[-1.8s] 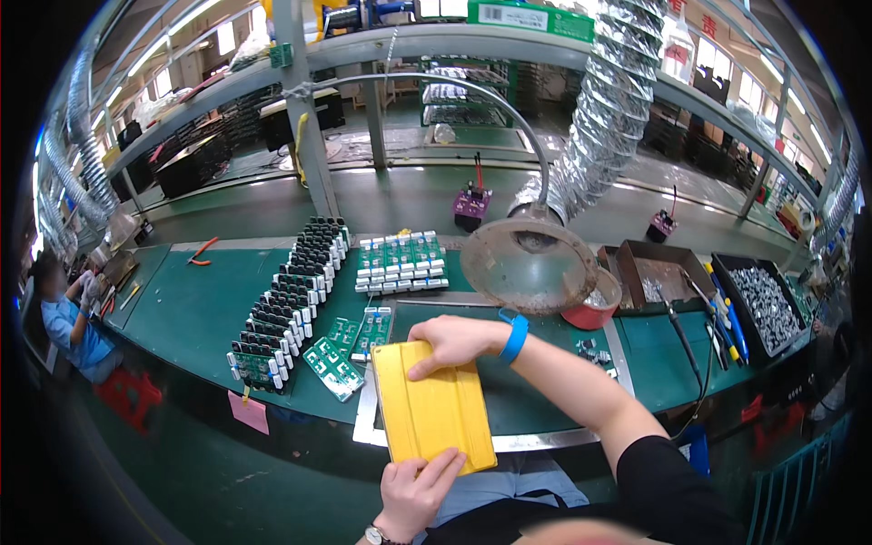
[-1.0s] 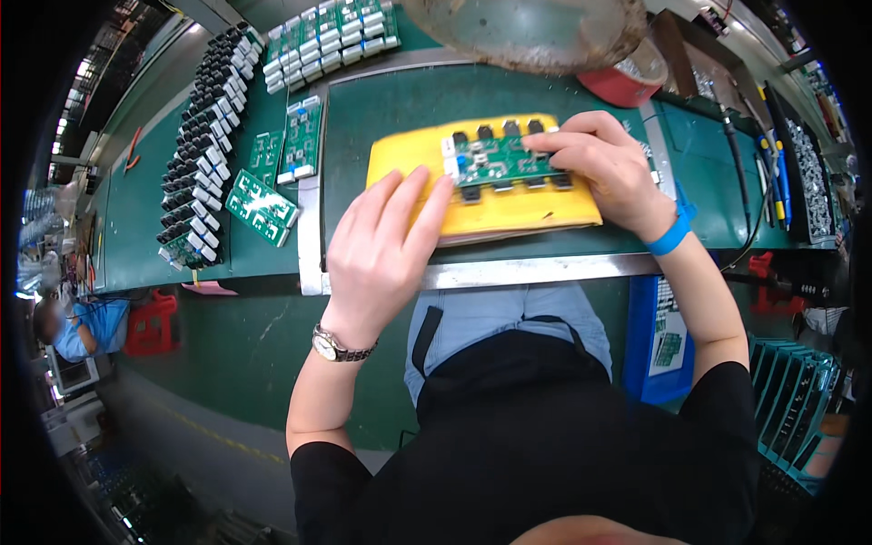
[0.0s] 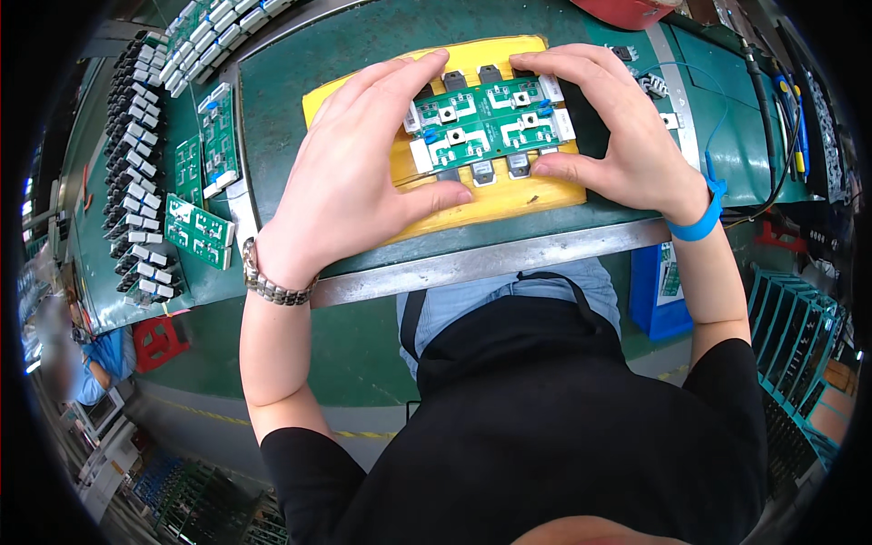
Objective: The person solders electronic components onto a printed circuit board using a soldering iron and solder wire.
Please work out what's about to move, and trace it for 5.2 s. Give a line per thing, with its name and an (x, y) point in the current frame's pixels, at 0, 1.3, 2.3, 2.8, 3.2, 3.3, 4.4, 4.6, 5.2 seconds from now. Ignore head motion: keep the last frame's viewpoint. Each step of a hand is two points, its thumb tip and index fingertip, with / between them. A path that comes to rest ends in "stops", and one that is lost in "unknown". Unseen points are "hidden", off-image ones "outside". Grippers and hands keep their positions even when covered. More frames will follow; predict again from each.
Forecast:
soldering iron: (756, 93) (756, 93) (756, 93) (756, 93) (756, 83) (769, 86) (713, 191) (628, 213) (652, 162)
solder wire: hidden hidden hidden hidden hidden hidden (231, 196) (328, 146) (422, 197)
left hand: (442, 188)/(445, 55) (453, 183)/(457, 40) (460, 184)/(450, 34) (484, 185)/(439, 26) (231, 180)/(207, 147) (212, 202)/(210, 194) (354, 271)/(406, 252) (485, 275)/(541, 261) (410, 209)/(412, 200)
right hand: (539, 158)/(531, 65) (544, 173)/(521, 58) (556, 160)/(538, 59) (774, 110)/(737, 78) (762, 91)/(760, 101) (773, 91)/(776, 119) (686, 254)/(689, 195) (547, 280)/(589, 249) (598, 187)/(620, 167)

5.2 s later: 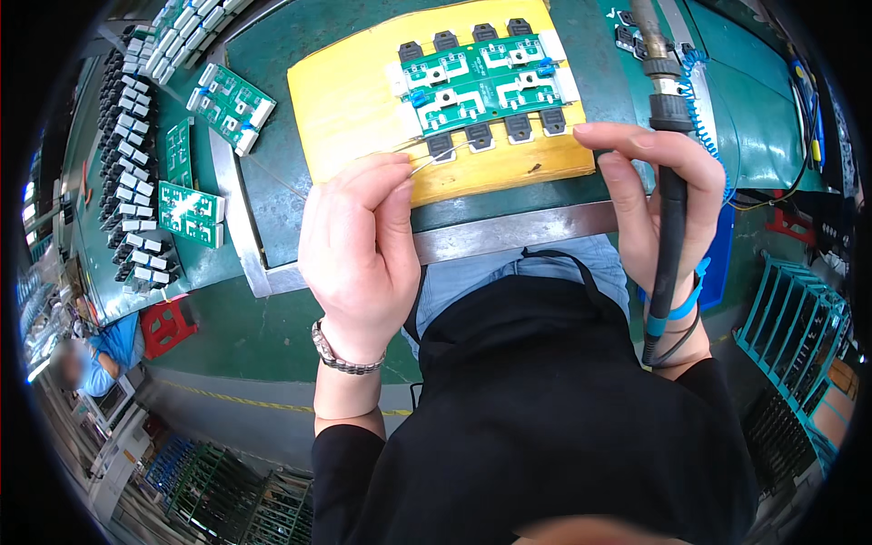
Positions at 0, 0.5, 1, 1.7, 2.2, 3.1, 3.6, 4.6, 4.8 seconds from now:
soldering iron: (669, 129) (645, 126) (685, 166) (700, 134) (731, 147) (690, 129) (707, 143) (703, 101) (706, 104)
solder wire: (414, 168) (428, 181) (450, 198) (428, 207) (454, 166) (540, 192) (540, 208) (395, 35) (437, 36)
left hand: (402, 181)/(403, 171) (418, 186)/(418, 176) (403, 201)/(417, 189) (418, 220)/(410, 218) (440, 177)/(430, 168) (504, 199)/(514, 190) (501, 208)/(513, 198) (400, 46)/(387, 44) (426, 47)/(414, 44)
right hand: (608, 157)/(633, 135) (597, 154)/(610, 135) (589, 219)/(649, 204) (634, 182)/(673, 140) (768, 180)/(741, 118) (743, 210)/(745, 144) (726, 202)/(742, 158) (698, 161)/(725, 130) (700, 163)/(724, 130)

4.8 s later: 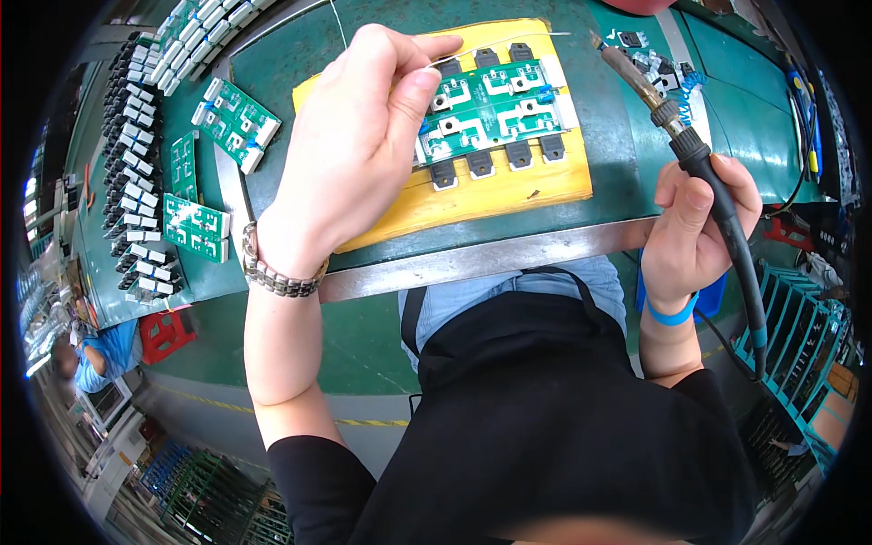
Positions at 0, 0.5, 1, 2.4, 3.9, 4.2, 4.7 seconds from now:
soldering iron: (694, 153) (683, 146) (648, 109) (651, 206) (733, 161) (736, 158) (730, 182)
solder wire: (436, 63) (303, 90) (419, 50) (554, 289) (467, 232) stops
left hand: (426, 75)/(414, 71) (390, 166)/(367, 144) (429, 62)/(423, 40) (468, 277)/(512, 285) (454, 237)/(446, 230) (453, 233)/(445, 225) (453, 231)/(445, 223)
right hand: (693, 186)/(718, 152) (667, 176)/(684, 147) (563, 169)/(617, 126) (605, 323)/(650, 227) (766, 226)/(746, 141) (767, 214)/(745, 136) (760, 223)/(749, 166)

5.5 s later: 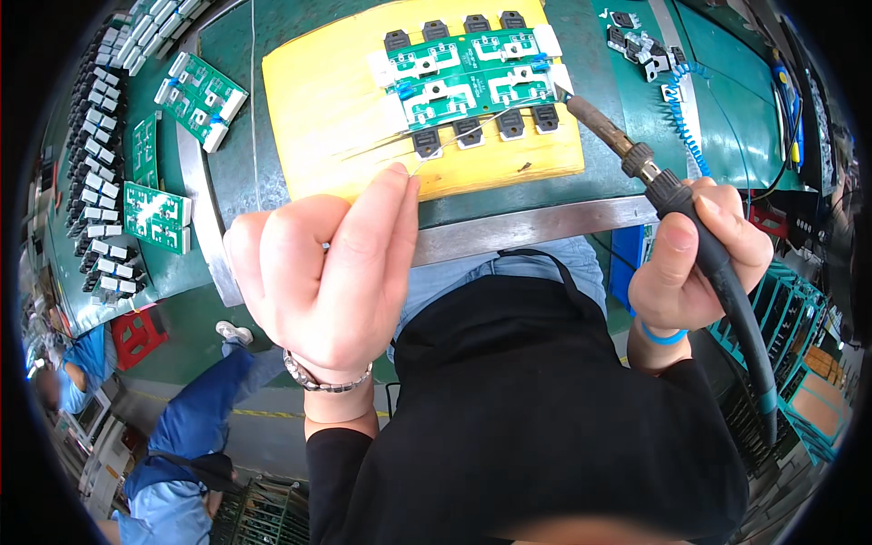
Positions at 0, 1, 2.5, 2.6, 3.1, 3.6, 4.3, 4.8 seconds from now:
soldering iron: (672, 199) (646, 197) (730, 169) (735, 166) (690, 135) (664, 166) (648, 89) (664, 87)
solder wire: (422, 163) (447, 152) hidden hidden (241, 83) (226, 79) (368, 98) (322, 18)
left hand: (387, 186)/(389, 172) (413, 176)/(430, 163) (528, 212)/(516, 208) (549, 221)/(527, 212) (449, 204)/(444, 168) (422, 167)/(396, 116) (439, 152)/(408, 93) (352, 78)/(356, 32)
right hand: (651, 222)/(715, 201) (616, 216)/(661, 200) (749, 212)/(765, 194) (749, 204)/(762, 194) (663, 132)/(667, 104) (580, 128)/(611, 98) (558, 133)/(602, 99) (591, 120)/(625, 105)

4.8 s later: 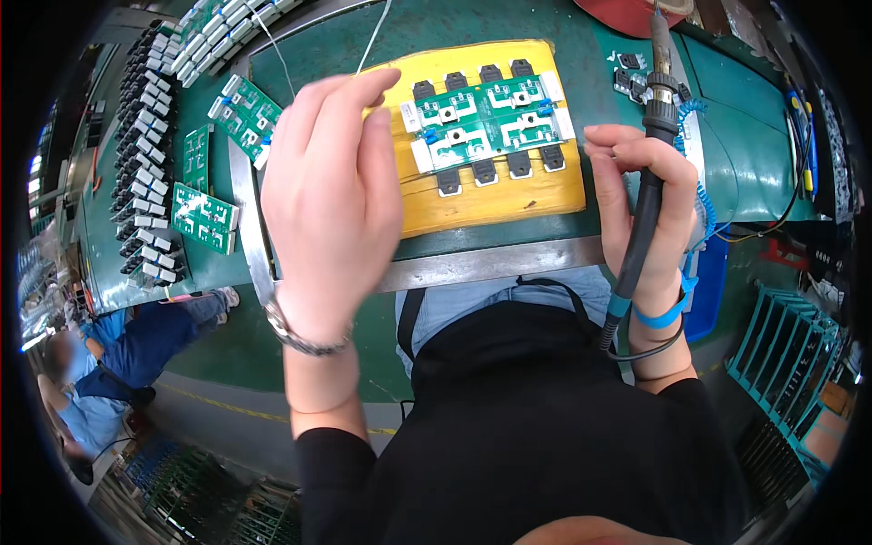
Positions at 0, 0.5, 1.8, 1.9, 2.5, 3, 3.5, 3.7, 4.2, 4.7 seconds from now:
soldering iron: (659, 127) (659, 132) (697, 159) (700, 162) (659, 221) (652, 214) (650, 212) (660, 219) (654, 217) (666, 216)
solder wire: (361, 68) (412, 75) (383, 147) (382, 154) (440, 188) (454, 176) (464, 169) (447, 169) (447, 176) (459, 181)
left hand: (386, 122)/(390, 83) (470, 181)/(442, 81) (434, 195)/(413, 154) (425, 197)/(410, 158) (403, 198)/(408, 181) (421, 194)/(422, 177) (430, 190)/(434, 173) (418, 185)/(419, 168) (418, 189)/(422, 173) (427, 193)/(429, 174)
right hand: (594, 161)/(622, 146) (594, 160)/(621, 147) (699, 205)/(714, 140) (706, 209)/(715, 142) (647, 242)/(700, 224) (639, 226)/(689, 218) (635, 228)/(687, 216) (649, 238)/(701, 224) (636, 240)/(693, 224) (647, 237)/(705, 225)

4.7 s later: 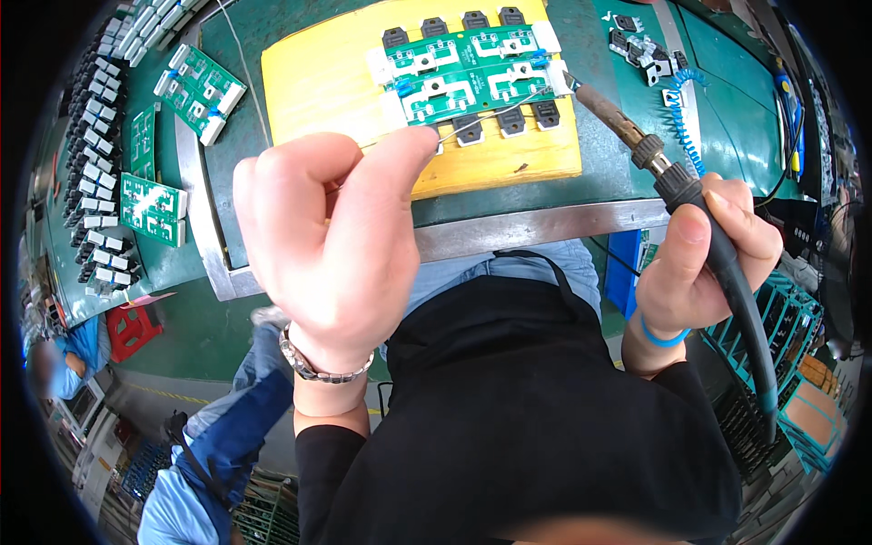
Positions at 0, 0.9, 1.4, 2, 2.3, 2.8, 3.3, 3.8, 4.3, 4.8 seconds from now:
soldering iron: (680, 188) (658, 185) (649, 184) (640, 187) (743, 197) (737, 86) (675, 182) (656, 178) (682, 191) (640, 178)
solder wire: (441, 140) (465, 111) (477, 113) (440, 113) (419, 115) (362, 145) (406, 132) (419, 123) (381, 119) (407, 122)
left hand: (402, 156)/(406, 132) (415, 132)/(424, 107) (427, 127)/(436, 106) (399, 125)/(403, 106) (378, 137)/(376, 119) (350, 150)/(352, 128) (381, 146)/(379, 122) (392, 140)/(397, 115) (353, 126)/(359, 108) (372, 135)/(379, 111)
right hand: (658, 209)/(722, 201) (632, 203)/(708, 196) (624, 200)/(693, 189) (615, 205)/(689, 195) (732, 211)/(786, 214) (715, 62)/(739, 45) (700, 206)/(703, 166) (658, 201)/(685, 174) (698, 232)/(709, 184) (642, 205)/(673, 175)

